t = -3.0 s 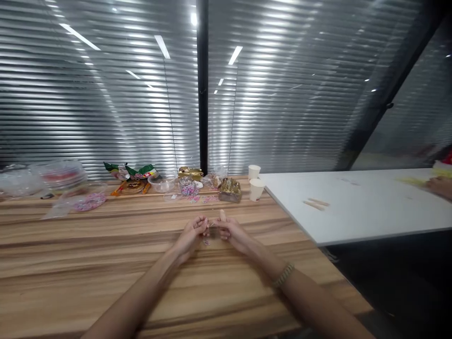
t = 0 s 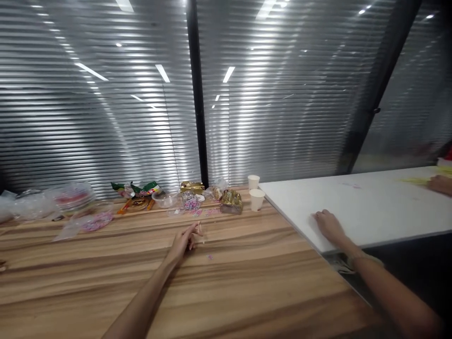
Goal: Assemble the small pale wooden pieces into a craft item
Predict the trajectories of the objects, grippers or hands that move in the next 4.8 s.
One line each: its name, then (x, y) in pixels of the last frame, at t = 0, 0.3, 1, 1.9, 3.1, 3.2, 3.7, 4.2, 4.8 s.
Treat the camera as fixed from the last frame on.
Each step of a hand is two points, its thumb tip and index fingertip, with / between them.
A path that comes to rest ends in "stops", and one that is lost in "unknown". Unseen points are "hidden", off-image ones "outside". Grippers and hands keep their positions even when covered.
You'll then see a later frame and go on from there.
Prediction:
pale wooden stick assembly: (199, 233) (199, 232) (202, 238) (204, 237) (200, 234) (202, 236) (205, 239) stops
bunch of flat wooden craft sticks: hidden hidden (199, 242) (205, 241) (205, 234) (206, 233) (204, 238) stops
left hand: (196, 225)/(202, 225) (198, 229)/(202, 224) (208, 236)/(209, 231) (207, 234)/(206, 229) (199, 229)/(196, 225) (201, 230)/(199, 226) (205, 234)/(204, 229) (206, 234)/(205, 229) (208, 235)/(209, 229)

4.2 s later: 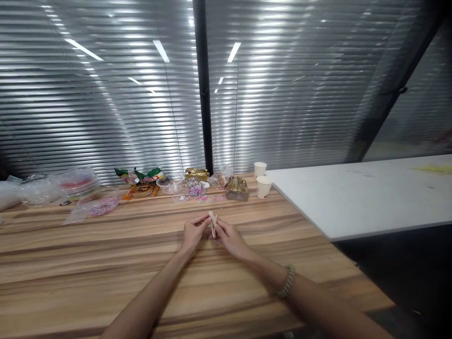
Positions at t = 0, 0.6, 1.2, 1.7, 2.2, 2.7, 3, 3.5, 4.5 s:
left hand: (213, 220)/(212, 215) (215, 221)/(215, 215) (216, 221)/(213, 213) (215, 219)/(213, 214) (215, 218)/(213, 214) (214, 220)/(213, 215) (215, 221)/(214, 216) (215, 220)/(213, 214) (215, 225)/(215, 226)
right hand: (214, 225)/(209, 231) (214, 222)/(210, 226) (214, 225)/(213, 236) (214, 223)/(210, 233) (218, 222)/(213, 230) (215, 223)/(211, 233) (216, 222)/(210, 226) (214, 227)/(208, 218) (219, 227)/(218, 231)

